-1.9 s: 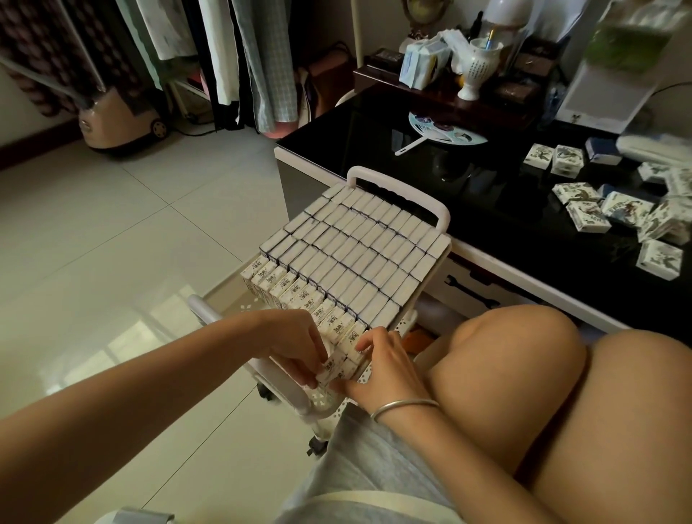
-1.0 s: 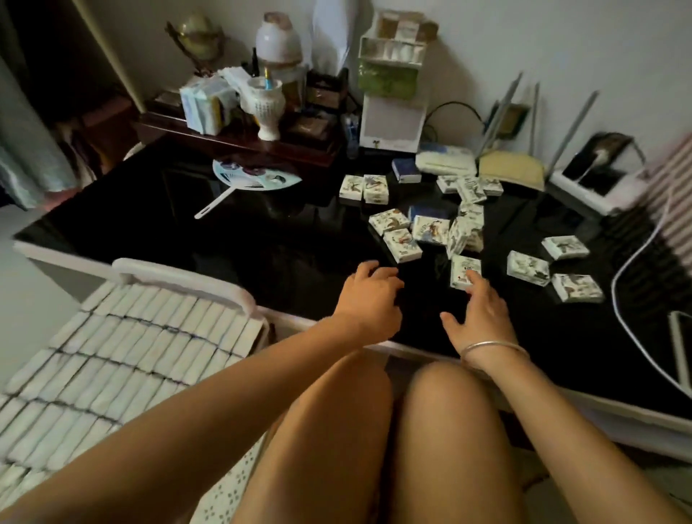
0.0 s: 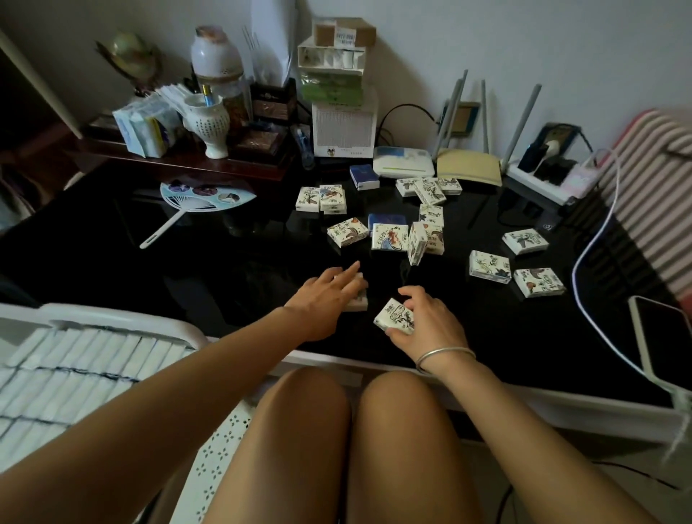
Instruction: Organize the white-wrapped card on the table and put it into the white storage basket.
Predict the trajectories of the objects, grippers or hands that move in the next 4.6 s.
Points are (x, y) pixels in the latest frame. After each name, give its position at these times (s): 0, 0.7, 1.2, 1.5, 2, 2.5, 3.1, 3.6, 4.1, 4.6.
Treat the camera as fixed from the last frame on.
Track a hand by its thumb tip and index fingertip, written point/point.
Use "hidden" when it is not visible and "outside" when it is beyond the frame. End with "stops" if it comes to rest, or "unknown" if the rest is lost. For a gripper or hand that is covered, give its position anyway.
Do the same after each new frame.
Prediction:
white illustrated card pack: (355, 294) (177, 377) outside outside outside outside outside hidden hidden hidden
white illustrated card pack: (396, 317) (232, 365) outside outside outside outside outside hidden hidden hidden
white illustrated card pack: (389, 237) (389, 237) (389, 237) (389, 237) (389, 237) (389, 237) (389, 237) (389, 237) (393, 240) (361, 282)
white illustrated card pack: (417, 243) (417, 243) (417, 243) (417, 243) (417, 243) (417, 243) (417, 243) (417, 243) (430, 259) (404, 291)
left hand: (330, 314)/(364, 275) (187, 394)/(183, 334) outside outside outside outside (202, 446)/(205, 451) (364, 269)/(373, 245) (384, 263)/(401, 254) (358, 295)/(361, 267)
right hand: (388, 327)/(401, 287) (222, 386)/(235, 313) outside outside outside outside (243, 408)/(207, 416) (425, 265)/(425, 234) (439, 275)/(433, 242) (399, 293)/(411, 298)

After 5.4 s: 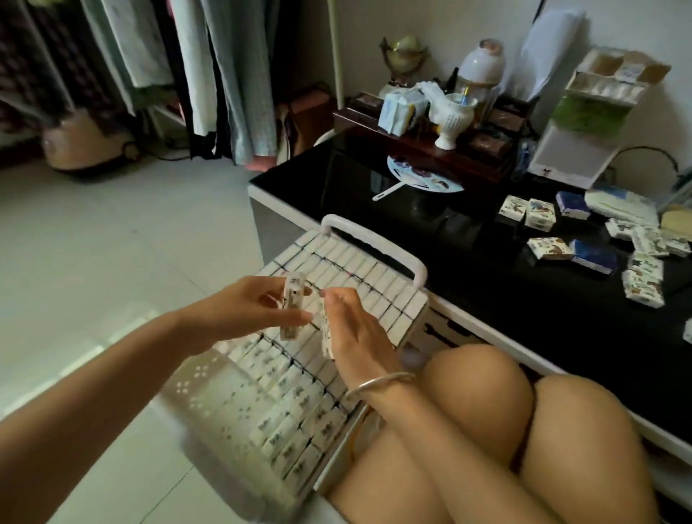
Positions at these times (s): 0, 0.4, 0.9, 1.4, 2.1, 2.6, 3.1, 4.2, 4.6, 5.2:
white illustrated card pack: (292, 305) (224, 365) (242, 411) (254, 407) (257, 417) hidden hidden hidden hidden hidden
white illustrated card pack: (327, 330) (253, 397) (267, 412) (268, 416) (270, 427) hidden hidden hidden hidden hidden
white illustrated card pack: (549, 248) (549, 248) (549, 248) (549, 248) (549, 248) (549, 248) (557, 247) (492, 289) (394, 283) (223, 347)
white illustrated card pack: (642, 288) (642, 288) (642, 288) (642, 288) (642, 288) (642, 288) (642, 288) (535, 301) (416, 286) (239, 362)
left hand: (319, 320)/(316, 310) (226, 387)/(247, 341) (249, 405)/(249, 392) (243, 420)/(246, 411) (257, 393)/(230, 403) (468, 333)/(478, 335) (567, 278)/(557, 242) (491, 300)/(514, 254) (402, 302)/(412, 257) (218, 372)/(240, 325)
right hand: (327, 284)/(319, 295) (222, 408)/(259, 369) (244, 428)/(278, 383) (230, 436)/(278, 390) (296, 373)/(296, 362) (499, 306)/(494, 295) (607, 313)/(639, 288) (526, 311)/(547, 278) (397, 306)/(415, 267) (207, 375)/(245, 340)

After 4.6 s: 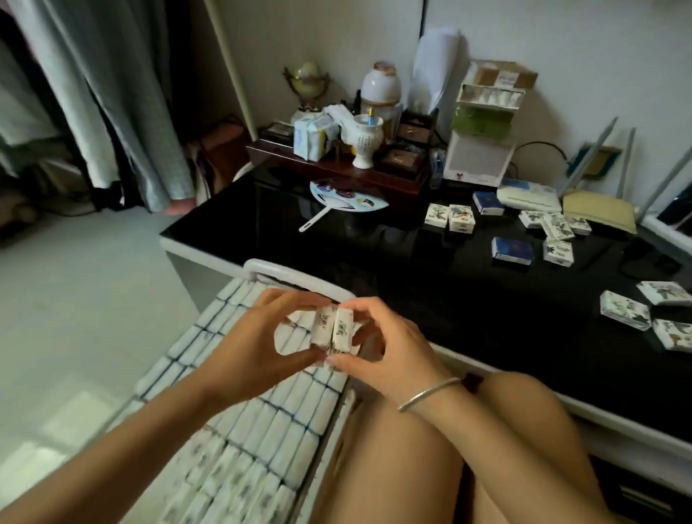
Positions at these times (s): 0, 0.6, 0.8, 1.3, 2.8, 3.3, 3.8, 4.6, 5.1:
white illustrated card pack: (323, 327) (124, 455) (123, 460) (131, 485) hidden hidden hidden hidden hidden
white illustrated card pack: (344, 330) (150, 470) (158, 484) (165, 501) hidden hidden hidden hidden hidden
white illustrated card pack: (625, 309) (625, 309) (625, 309) (625, 309) (625, 309) (634, 312) (607, 332) (424, 315) (148, 388)
white illustrated card pack: (675, 335) (675, 335) (675, 335) (675, 335) (675, 335) (670, 338) (643, 349) (442, 322) (189, 439)
left hand: (330, 352)/(332, 300) (126, 488)/(148, 421) (115, 489)/(143, 430) (112, 499)/(148, 436) (536, 330)/(545, 325) (614, 333)/(635, 292) (592, 329)/(606, 309) (429, 343)/(438, 292) (157, 407)/(169, 367)
right hand: (325, 358)/(339, 310) (106, 502)/(158, 437) (117, 518)/(175, 450) (154, 519)/(182, 472) (584, 350)/(591, 328) (647, 371)/(663, 347) (668, 337)/(670, 343) (433, 324)/(444, 304) (182, 455)/(206, 397)

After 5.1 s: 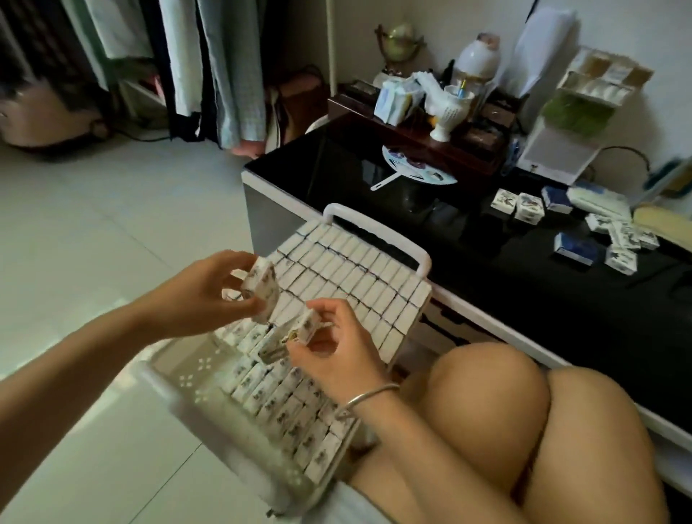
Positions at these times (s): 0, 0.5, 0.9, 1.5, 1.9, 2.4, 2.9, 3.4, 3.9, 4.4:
white illustrated card pack: (261, 287) (213, 345) (219, 358) (238, 375) hidden hidden hidden hidden hidden hidden
white illustrated card pack: (292, 335) (228, 358) (235, 367) (251, 385) hidden hidden hidden hidden hidden hidden
white illustrated card pack: (621, 259) (621, 259) (621, 259) (621, 259) (621, 259) (621, 259) (624, 274) (600, 317) (486, 285) (330, 281)
white illustrated card pack: outside outside outside outside outside outside (680, 310) (633, 342) (543, 295) (366, 295)
left hand: (264, 305)/(275, 275) (203, 363)/(221, 338) (212, 370)/(213, 359) (272, 323)/(259, 335) (504, 308)/(512, 313) (625, 312)/(638, 285) (626, 294)/(627, 271) (597, 325)/(606, 299) (496, 301)/(486, 259) (325, 303)/(331, 246)
right hand: (285, 346)/(305, 307) (210, 372)/(236, 332) (206, 388)/(241, 326) (312, 319)/(311, 305) (535, 297)/(529, 287) (674, 339)/outside (657, 325)/(668, 306) (612, 347)/(624, 334) (563, 284)/(541, 274) (361, 314)/(359, 282)

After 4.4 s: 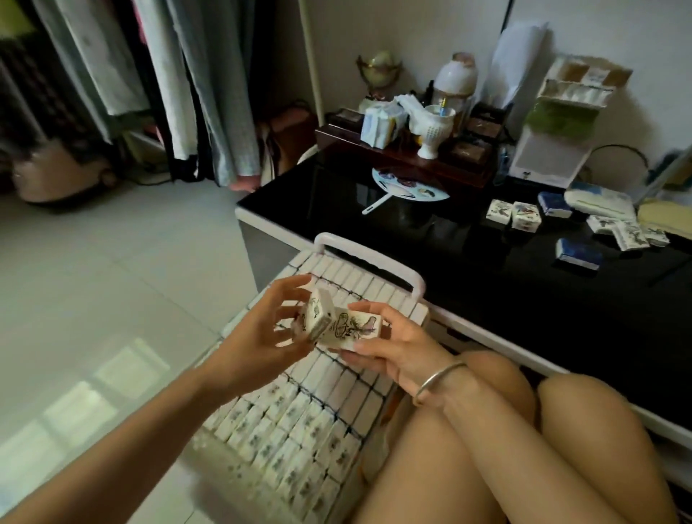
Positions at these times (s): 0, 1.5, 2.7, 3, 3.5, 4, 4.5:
white illustrated card pack: (318, 316) (164, 374) (203, 386) (202, 388) (202, 389) hidden hidden
white illustrated card pack: (353, 328) (183, 379) (209, 385) (208, 395) (208, 395) hidden hidden
left hand: (313, 339)/(315, 280) (165, 391)/(186, 326) (201, 410)/(199, 353) (190, 408)/(200, 355) (190, 364)/(196, 336) (410, 287)/(419, 286) (502, 240)/(506, 217)
right hand: (350, 347)/(347, 314) (208, 366)/(194, 355) (228, 362)/(206, 354) (224, 355)/(211, 355) (239, 350)/(205, 337) (457, 289)/(430, 273) (546, 262)/(540, 223)

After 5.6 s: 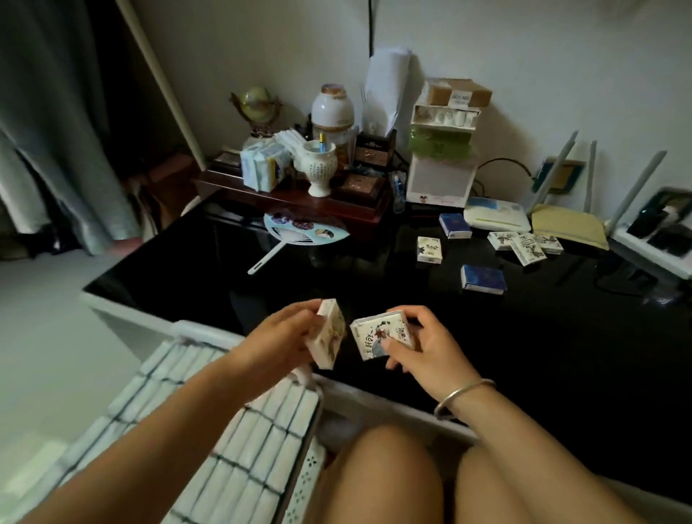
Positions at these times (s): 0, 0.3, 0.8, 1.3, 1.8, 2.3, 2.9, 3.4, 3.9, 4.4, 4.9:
white illustrated card pack: (327, 333) (159, 420) outside outside outside outside outside outside outside hidden hidden
white illustrated card pack: (382, 334) (249, 387) (27, 493) outside outside outside outside outside outside hidden hidden
left hand: (322, 320)/(336, 311) (143, 397)/(191, 380) outside outside outside outside outside outside outside (184, 450)/(194, 460) (442, 319)/(451, 307)
right hand: (383, 342)/(388, 317) (247, 402)/(242, 372) (17, 506)/(14, 473) outside outside outside outside outside/(2, 510) (2, 515)/outside (231, 412)/(203, 416) (494, 340)/(491, 314)

